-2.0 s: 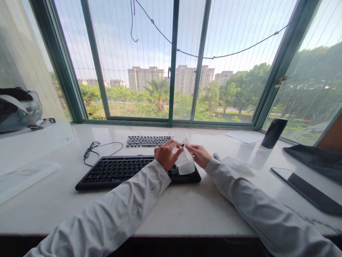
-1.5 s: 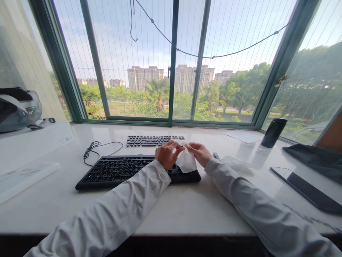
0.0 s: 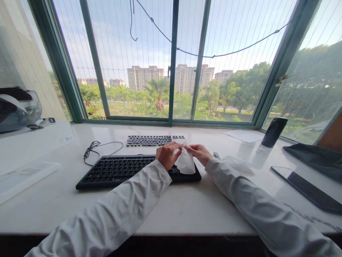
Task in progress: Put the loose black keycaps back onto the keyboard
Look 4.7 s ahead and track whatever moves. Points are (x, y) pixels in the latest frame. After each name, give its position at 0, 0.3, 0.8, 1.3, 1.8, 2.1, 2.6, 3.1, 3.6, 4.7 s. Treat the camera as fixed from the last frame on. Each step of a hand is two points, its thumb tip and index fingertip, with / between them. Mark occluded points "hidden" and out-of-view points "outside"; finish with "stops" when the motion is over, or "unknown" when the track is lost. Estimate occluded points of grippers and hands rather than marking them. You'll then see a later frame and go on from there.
white cleaning wipe: (185, 160) (186, 159) (198, 147) (201, 164) stops
black keycap: hidden hidden (183, 146) (185, 148) (185, 150) stops
right hand: (186, 147)/(184, 153) (186, 148)/(183, 152) (202, 141)/(201, 138) (190, 146)/(189, 146) (187, 151)/(187, 152) (187, 150)/(186, 148) (186, 154)/(185, 150) (186, 154)/(185, 151) (188, 150)/(185, 154) (189, 152)/(186, 152)

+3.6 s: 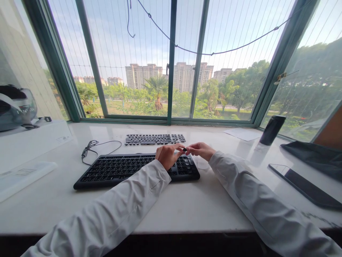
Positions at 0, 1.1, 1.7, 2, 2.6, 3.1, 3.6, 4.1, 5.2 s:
black keycap: (185, 150) (185, 151) (185, 155) (183, 156) (183, 157) (184, 158) stops
left hand: (185, 152)/(185, 148) (185, 152)/(185, 149) (181, 155)/(183, 150) (181, 156)/(182, 154) (181, 158)/(182, 156) (182, 159)/(184, 158) (182, 160)/(186, 158) (181, 160)/(186, 158) (183, 161)/(183, 162)
right hand: (187, 148)/(184, 153) (188, 151)/(185, 151) (186, 156)/(185, 153) (186, 158)/(185, 155) (188, 158)/(185, 157) (187, 158)/(185, 158) stops

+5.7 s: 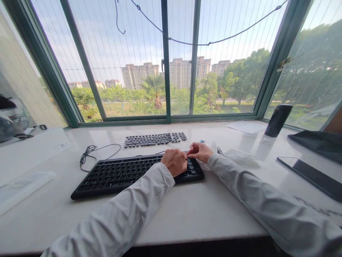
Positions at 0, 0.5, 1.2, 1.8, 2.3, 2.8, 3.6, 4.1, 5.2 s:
white cleaning wipe: (205, 166) (205, 166) (205, 166) (205, 166) (205, 166) (205, 166) (205, 166) (208, 162) (187, 155)
black keycap: hidden hidden hidden hidden (186, 138) (185, 138) (182, 146) (182, 146) (184, 142)
left hand: (185, 160)/(183, 162) (178, 155)/(177, 156) (175, 154)/(174, 156) (177, 154)/(176, 154) (178, 154)/(178, 154) (177, 153)/(176, 154) (185, 149)/(182, 144) (183, 150)/(184, 145) (185, 150)/(186, 141)
right hand: (188, 157)/(192, 150) (187, 153)/(190, 149) (199, 145)/(201, 144) (189, 145)/(192, 145) (186, 139)/(187, 139) (185, 139)/(187, 140) (188, 147)/(186, 147) (198, 156)/(201, 154) (185, 147)/(191, 145)

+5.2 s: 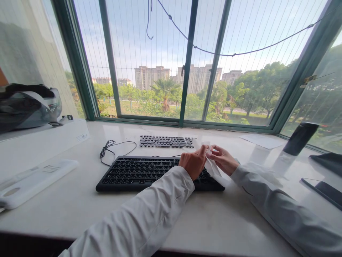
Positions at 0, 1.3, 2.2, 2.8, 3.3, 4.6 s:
left hand: (207, 157)/(207, 149) (206, 155)/(203, 154) (211, 158)/(206, 157) (211, 158)/(206, 157) (212, 157)/(207, 156) (213, 157)/(208, 151)

